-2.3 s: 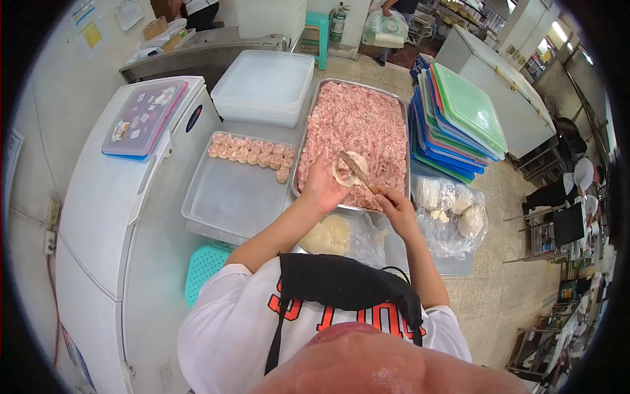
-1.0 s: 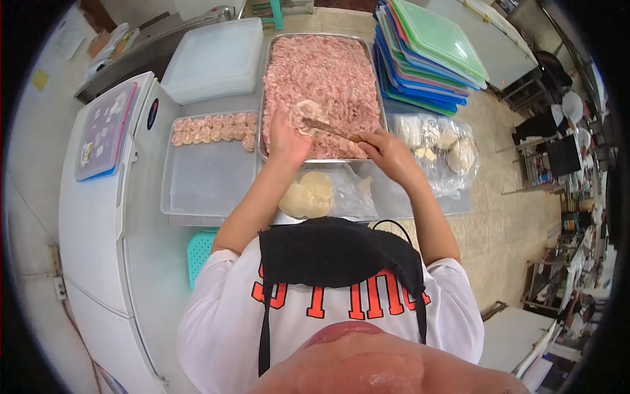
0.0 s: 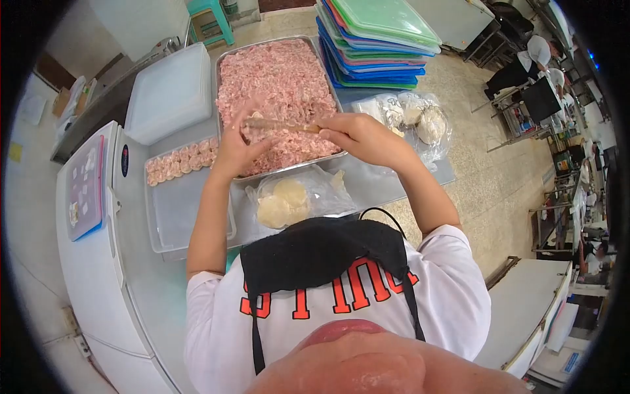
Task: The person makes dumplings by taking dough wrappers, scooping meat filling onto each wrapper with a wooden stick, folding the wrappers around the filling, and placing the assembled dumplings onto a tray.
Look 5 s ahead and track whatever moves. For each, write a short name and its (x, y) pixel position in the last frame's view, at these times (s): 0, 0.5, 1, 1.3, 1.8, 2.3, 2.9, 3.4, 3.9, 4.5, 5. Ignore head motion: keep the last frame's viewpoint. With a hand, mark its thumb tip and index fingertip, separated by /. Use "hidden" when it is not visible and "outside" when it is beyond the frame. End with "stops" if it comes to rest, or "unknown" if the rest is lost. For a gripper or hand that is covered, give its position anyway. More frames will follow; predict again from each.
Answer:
wooden stick: (282, 125) (285, 137) (293, 142) (306, 126) (293, 126) (277, 143) (304, 132) (318, 121) (309, 110) (314, 124) (311, 138)
meat dumpling in round wrapper: (256, 126) (261, 139) (268, 141) (265, 133) (262, 134) (245, 147) (199, 176) (207, 168) stops
meat dumpling in round wrapper: hidden hidden hidden hidden hidden hidden hidden hidden hidden (291, 187) (274, 180)
left hand: (270, 127)/(251, 89) (279, 141)/(273, 128) (286, 153)/(282, 132) (279, 145)/(271, 126) (280, 142)/(273, 126) (265, 151)/(255, 138) (205, 178)/(189, 163) (209, 171)/(196, 150) (278, 213)/(276, 203) (290, 194)/(287, 184) (275, 177)/(275, 175)
right hand: (325, 132)/(318, 124) (322, 143)/(318, 132) (334, 146)/(329, 135) (345, 132)/(341, 119) (339, 132)/(333, 122) (318, 145)/(312, 136) (333, 147)/(330, 138) (334, 124)/(332, 118) (327, 109)/(332, 110) (332, 123)/(335, 126) (327, 142)/(332, 140)

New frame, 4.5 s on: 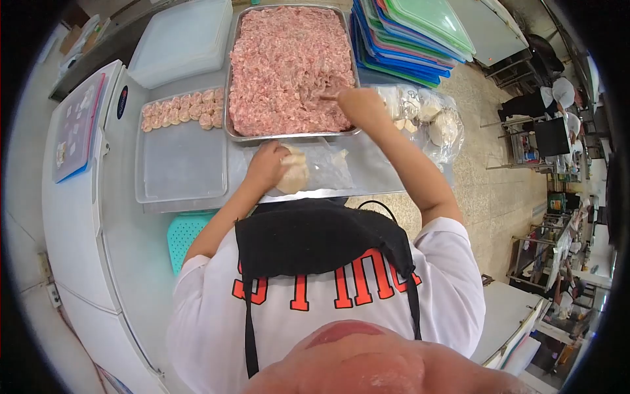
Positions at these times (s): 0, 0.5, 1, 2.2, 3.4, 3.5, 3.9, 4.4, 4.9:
wooden stick: (330, 97) (323, 110) (330, 120) (311, 99) (290, 102) (310, 75) (294, 104) (325, 112) (298, 111)
meat dumpling in round wrapper: (291, 156) (275, 146) (284, 152) (295, 92) (266, 88) (260, 80) (265, 96) (273, 104) (267, 106)
left hand: (288, 163)/(288, 152) (278, 142)/(278, 140) (277, 146)/(282, 138) (261, 68)/(294, 65) (237, 63)/(262, 59) (241, 65)/(258, 58) (290, 108)/(293, 89) (294, 112)/(290, 97) (286, 117)/(285, 100)
right hand: (348, 100)/(351, 103) (339, 117)/(344, 117) (342, 119)/(353, 121) (332, 111)/(327, 108) (332, 110)/(329, 104) (342, 96)/(340, 91) (337, 118)/(333, 107) (349, 118)/(351, 116) (334, 123)/(328, 115)

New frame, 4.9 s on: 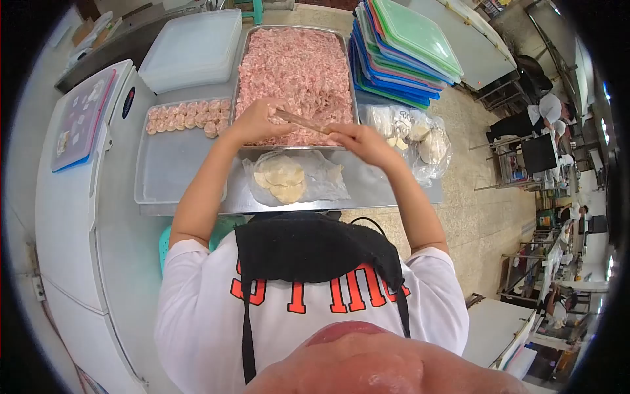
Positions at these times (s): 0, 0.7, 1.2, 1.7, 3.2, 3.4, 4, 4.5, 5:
wooden stick: (303, 122) (318, 111) (330, 123) (313, 105) (349, 104) (350, 110) (352, 134) (334, 127) (338, 119)
meat dumpling in round wrapper: (277, 114) (281, 109) (282, 103) (276, 101) hidden (201, 131) stops
left hand: (292, 127)/(291, 112) (296, 120)/(292, 92) (297, 115)/(288, 96) (294, 109)/(289, 92) (224, 136)/(221, 117) (278, 161)/(280, 149) (288, 163)/(287, 159) (289, 169)/(286, 165) (298, 167)/(293, 162)
right hand: (335, 134)/(330, 127) (353, 128)/(349, 122) (348, 131)/(348, 125) (346, 118)/(342, 108) (368, 109)/(372, 111) (370, 117)/(378, 121) (364, 139)/(373, 143) (351, 131)/(358, 132) (351, 122)/(357, 128)

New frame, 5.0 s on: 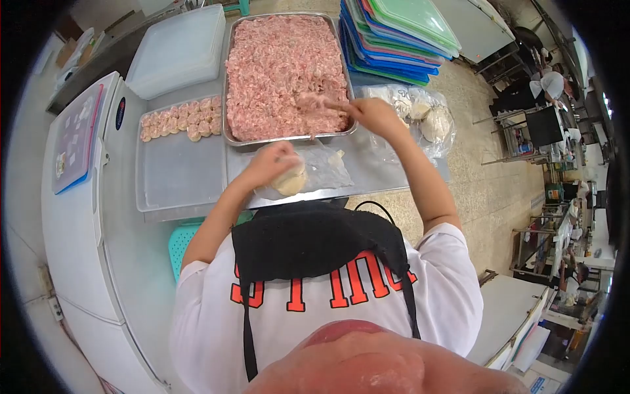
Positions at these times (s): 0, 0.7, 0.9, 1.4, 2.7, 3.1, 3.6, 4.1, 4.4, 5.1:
wooden stick: (333, 104) (327, 108) (313, 82) (286, 94) (291, 102) (310, 102) (321, 107) (299, 112) (309, 88) (331, 112)
meat dumpling in round wrapper: (290, 164) (257, 88) (274, 87) (266, 86) (268, 104) (275, 104) (273, 102) (279, 103) (274, 97) (272, 103)
left hand: (295, 159)/(291, 153) (253, 82)/(254, 73) (264, 71)/(269, 62) (223, 72)/(253, 63) (283, 110)/(273, 99) (292, 114)/(289, 83) (294, 110)/(284, 95) (292, 112)/(287, 90) (289, 107)/(281, 90) (287, 112)/(278, 90)
right hand: (346, 107)/(354, 112) (342, 111)/(345, 119) (325, 91)/(324, 102) (320, 103)/(318, 95) (326, 117)/(320, 109) (346, 118)/(337, 107) (339, 117)/(335, 110) (335, 123)/(331, 116) (343, 105)/(340, 95) (356, 119)/(357, 116)

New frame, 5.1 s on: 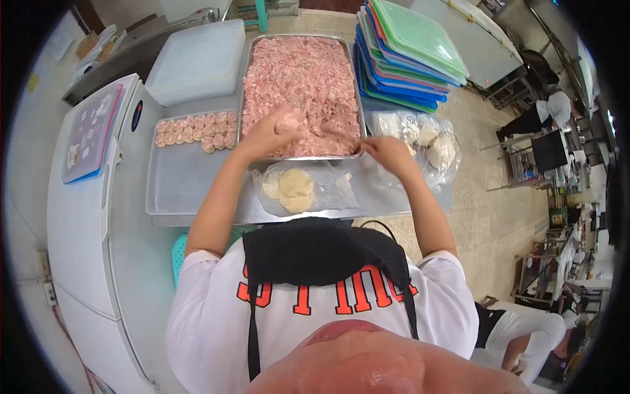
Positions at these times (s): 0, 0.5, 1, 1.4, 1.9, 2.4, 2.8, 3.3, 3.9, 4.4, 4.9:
wooden stick: (342, 136) (316, 128) (304, 126) (333, 111) (332, 113) (320, 109) (329, 103) (323, 107) (315, 91) (310, 118) (313, 107)
meat dumpling in round wrapper: (286, 124) (288, 125) (265, 125) (191, 150) (197, 146) stops
meat dumpling in round wrapper: hidden hidden hidden hidden hidden hidden (294, 183) (299, 179) (296, 160) (294, 168) (262, 139)
left hand: (300, 134)/(292, 112) (302, 134)/(298, 113) (283, 133)/(271, 110) (199, 151)/(188, 141) (201, 142)/(184, 130) (203, 150)/(192, 128) (284, 176)/(286, 167) (295, 182)/(296, 176) (290, 160)/(293, 156) (292, 170)/(300, 164) (257, 130)/(260, 123)
right hand: (365, 144)/(366, 141) (352, 144)/(352, 135) (332, 139)/(329, 130) (343, 130)/(337, 130) (342, 131)/(336, 133) (336, 122)/(338, 132) (342, 118)/(342, 130) (339, 120)/(339, 134) (332, 92)/(339, 96) (319, 118)/(328, 120) (330, 109)/(337, 112)

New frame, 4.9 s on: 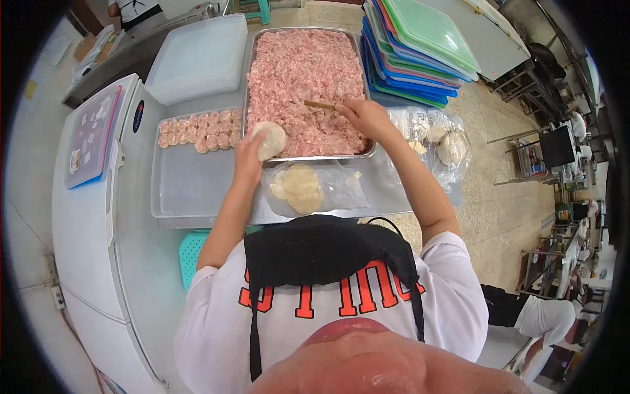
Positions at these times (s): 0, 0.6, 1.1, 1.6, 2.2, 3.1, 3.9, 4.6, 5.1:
wooden stick: (321, 104) (320, 151) (319, 106) (317, 119) (319, 111) (346, 110) (327, 111) (310, 135) (311, 134)
meat dumpling in round wrapper: (269, 140) (290, 167) (305, 104) (295, 108) (294, 101) (286, 119) (290, 118) (290, 129) (289, 129)
left hand: (263, 130)/(265, 122) (289, 161)/(291, 154) (274, 87)/(299, 83) (259, 85)/(284, 81) (303, 104)/(293, 68) (297, 134)/(290, 105) (307, 128)/(301, 100) (302, 141)/(300, 127) (305, 141)/(300, 125)
right hand: (339, 107)/(346, 110) (329, 147)/(337, 147) (339, 115)/(333, 111) (350, 125)/(348, 120) (349, 121)/(344, 116) (369, 123)/(367, 120) (358, 121)/(355, 113) (344, 145)/(339, 136) (344, 146)/(339, 133)

